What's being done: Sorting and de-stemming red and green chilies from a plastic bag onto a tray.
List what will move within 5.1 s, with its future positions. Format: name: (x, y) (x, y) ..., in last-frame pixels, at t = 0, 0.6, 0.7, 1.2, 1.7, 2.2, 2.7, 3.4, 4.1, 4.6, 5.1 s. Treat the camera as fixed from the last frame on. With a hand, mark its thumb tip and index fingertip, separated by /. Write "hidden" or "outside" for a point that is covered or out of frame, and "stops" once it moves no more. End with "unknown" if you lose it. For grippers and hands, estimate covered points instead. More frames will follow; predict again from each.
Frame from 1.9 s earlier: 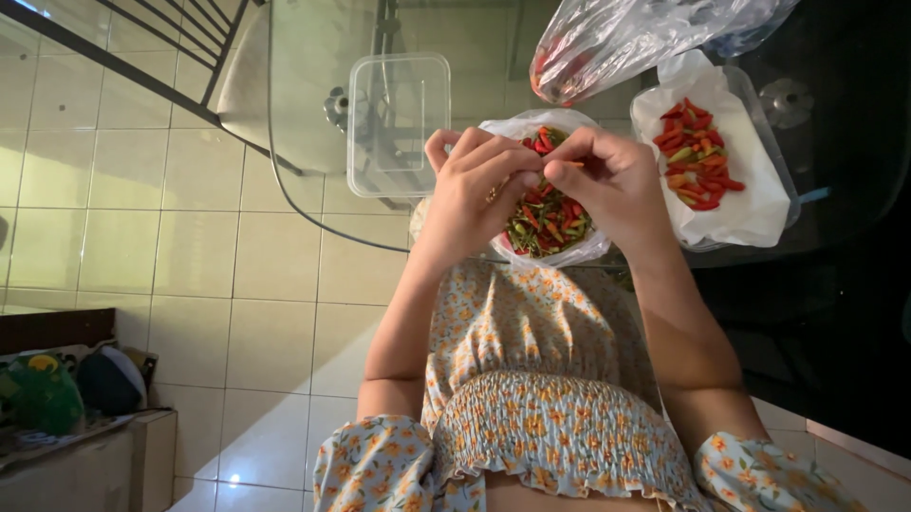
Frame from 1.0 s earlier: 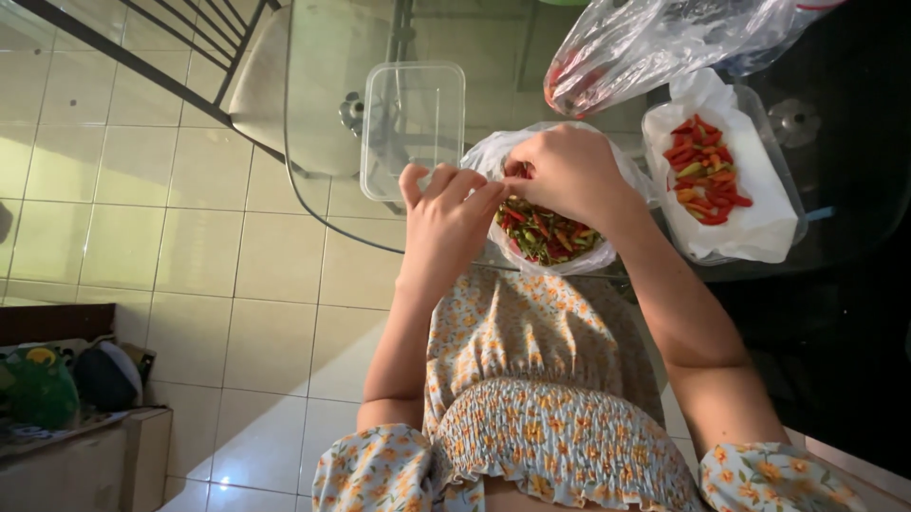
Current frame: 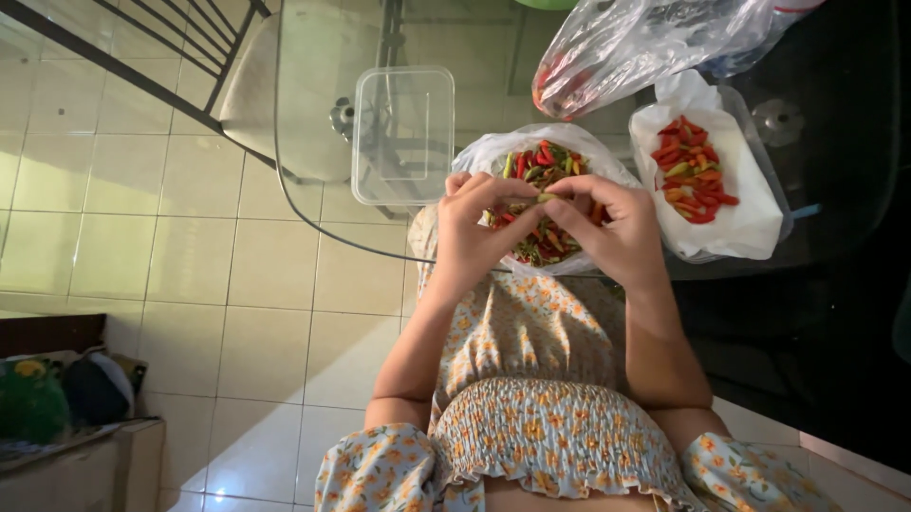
green chili: (545, 198) (536, 167) (551, 145) (513, 179) (568, 173) (590, 207) (630, 197) hidden hidden hidden hidden
orange-red chili: hidden hidden hidden hidden (521, 171) (554, 183) (615, 164) hidden hidden hidden hidden
yellowish chili: hidden hidden hidden hidden hidden hidden hidden hidden (589, 186) (646, 194) hidden
left hand: (539, 212)/(529, 192) (516, 178)/(521, 174) (510, 174)/(518, 174) (493, 221)/(487, 218) (513, 195)/(509, 181) (537, 198)/(538, 189) (562, 200)/(554, 205) (546, 242)/(559, 225) (560, 203)/(562, 186) (557, 205)/(556, 197) (556, 230)/(551, 220)
right hand: (552, 206)/(553, 192) (549, 146)/(545, 166) (567, 122)/(557, 152) (483, 194)/(486, 179) (521, 186)/(523, 175) (545, 192)/(562, 178) (603, 169)/(611, 168) (554, 245)/(567, 230) (575, 194)/(585, 180) (653, 180)/(641, 189) (589, 240)/(597, 228)

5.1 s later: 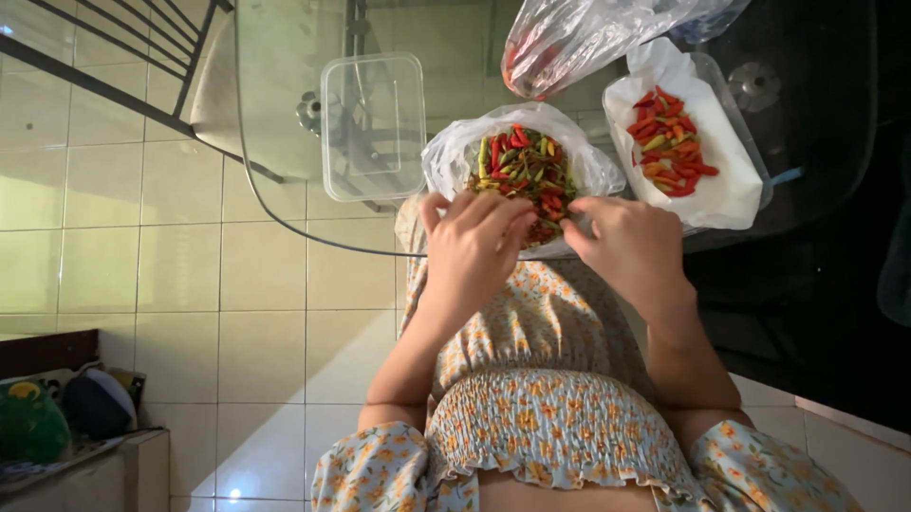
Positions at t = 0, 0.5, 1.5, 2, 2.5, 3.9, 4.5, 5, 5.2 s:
red chili: (555, 215) (554, 217) (590, 178) hidden hidden hidden hidden hidden hidden
left hand: (531, 216)/(525, 206) (552, 233)/(542, 230) (555, 216)/(567, 202) (505, 191)/(500, 181) (499, 272)/(512, 255) (519, 252)/(522, 235) (505, 211)/(479, 144) (472, 189)/(466, 131) (470, 183)/(459, 156)
right hand: (568, 223)/(575, 210) (567, 217)/(575, 208) (604, 172)/(593, 180) (694, 137)/(684, 120) (579, 263)/(566, 237) (584, 122)/(583, 82) (530, 256)/(556, 148) (490, 199)/(490, 179) (496, 197)/(499, 183)

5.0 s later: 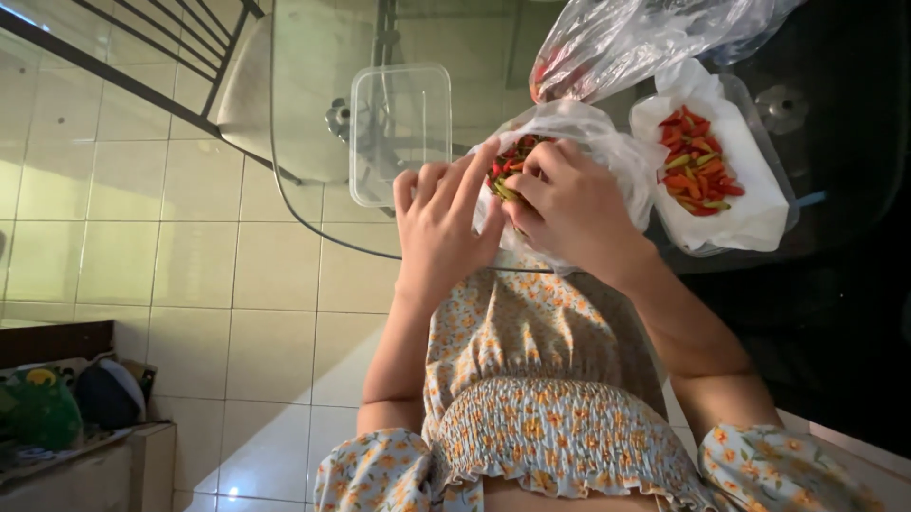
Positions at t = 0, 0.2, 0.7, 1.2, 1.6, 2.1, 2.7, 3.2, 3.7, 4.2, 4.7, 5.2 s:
light green chili: (507, 192) (512, 194) (566, 167) (586, 171) hidden hidden hidden hidden hidden hidden hidden hidden
yellow-green chili: hidden hidden hidden hidden (523, 192) (550, 174) (598, 176) (579, 204) (610, 187) hidden hidden hidden
red chili: hidden hidden hidden hidden hidden hidden hidden (539, 191) (565, 171) (575, 162) hidden hidden
left hand: (494, 194)/(492, 138) (492, 188)/(483, 162) (555, 186)/(552, 170) (545, 193)/(551, 187) (500, 164)/(504, 148) (553, 198)/(556, 175) (556, 208)/(572, 190) (506, 168)/(510, 148) (560, 198)/(561, 180) (542, 194)/(557, 183) (526, 182)/(523, 170) (551, 210)/(537, 209)
right hand: (509, 206)/(510, 186) (515, 204)/(518, 191) (565, 180)/(563, 164) (604, 150)/(583, 164) (522, 199)/(529, 176) (559, 185)/(558, 171) (618, 154)/(604, 188) (540, 202)/(555, 183) (571, 179)/(568, 172) (594, 149)/(572, 170) (561, 196)/(565, 182) (566, 196)/(565, 179)

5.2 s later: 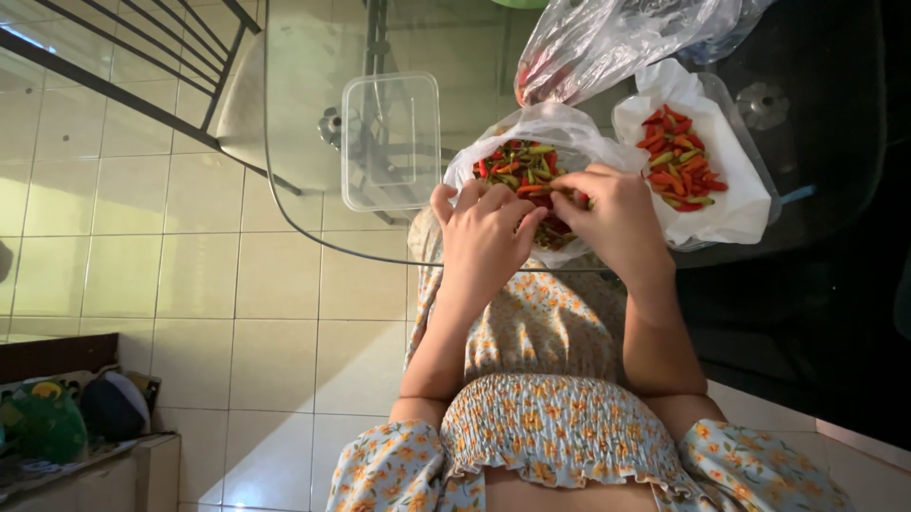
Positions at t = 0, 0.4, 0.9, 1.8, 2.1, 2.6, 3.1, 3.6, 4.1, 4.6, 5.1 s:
orange chili: (532, 189) (553, 186) (545, 178) hidden hidden hidden hidden hidden hidden hidden hidden
yellow-orange chili: hidden hidden hidden hidden (538, 180) (566, 178) (602, 143) hidden hidden hidden hidden
red chili: hidden hidden hidden hidden hidden hidden hidden hidden (536, 171) (550, 181) (559, 164)
left hand: (543, 212)/(530, 211) (548, 205)/(547, 194) (535, 187)/(538, 179) (509, 174)/(504, 159) (523, 187)/(521, 175) (550, 201)/(549, 187) (534, 198)/(541, 188) (511, 187)/(506, 172) (536, 197)/(535, 183) (533, 196)/(529, 187) (502, 186)/(500, 188)
right hand: (557, 198)/(556, 181) (554, 211)/(562, 194) (554, 174)/(554, 171) (548, 202)/(546, 179) (547, 191)/(551, 173) (565, 181)/(568, 176) (623, 119)/(597, 141) (527, 185)/(539, 166) (545, 202)/(554, 190) (540, 188)/(548, 184) (579, 158)/(572, 165)

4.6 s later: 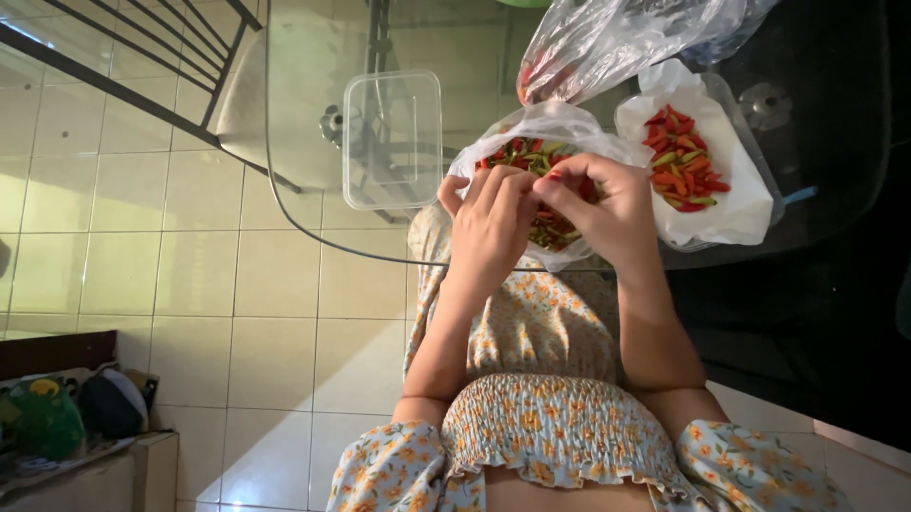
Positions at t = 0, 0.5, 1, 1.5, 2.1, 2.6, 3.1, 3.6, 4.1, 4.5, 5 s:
red chili: (552, 176) (561, 159) hidden hidden hidden hidden hidden hidden hidden hidden hidden
orange chili: hidden hidden hidden (529, 166) (565, 158) hidden hidden hidden hidden hidden hidden
yellow-green chili: hidden hidden hidden hidden hidden hidden hidden (548, 166) (574, 200) hidden hidden
left hand: (535, 191)/(531, 182) (503, 181)/(502, 183) (496, 190)/(496, 182) (535, 184)/(535, 166) (543, 194)/(544, 186) (508, 169)/(503, 151) (518, 184)/(516, 172) (544, 189)/(544, 178) (551, 207)/(558, 194) (578, 231)/(588, 222) (538, 185)/(543, 165)
right hand: (542, 184)/(550, 179) (581, 153)/(575, 160) (524, 177)/(530, 164) (546, 174)/(542, 160) (580, 149)/(568, 163) (561, 175)/(563, 165) (551, 182)/(558, 177) (551, 196)/(557, 176) (560, 202)/(571, 188) (608, 206)/(609, 220) (724, 160)/(697, 161)

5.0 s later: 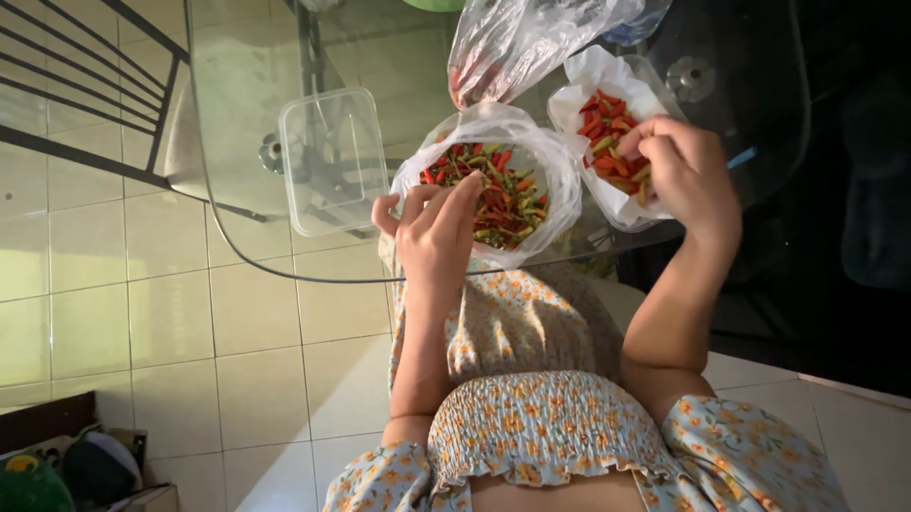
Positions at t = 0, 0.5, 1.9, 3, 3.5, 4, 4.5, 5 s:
light green chili: hidden hidden (518, 185) (496, 185) (512, 205) hidden hidden hidden
small green chili: hidden hidden hidden hidden (471, 186) (510, 155) hidden hidden
left hand: (474, 194)/(475, 174) (468, 193)/(470, 171) (506, 202)/(502, 192) (487, 194)/(480, 202) (473, 196)/(459, 213) (454, 194)/(448, 195) (451, 199)/(443, 193) (472, 196)/(467, 186)
right hand: (650, 142)/(627, 146) (648, 139)/(643, 117) (520, 191)/(520, 164) (495, 186)/(506, 177) (481, 175)/(490, 171) (521, 142)/(513, 145) (475, 171)/(479, 159) (486, 170)/(493, 169)

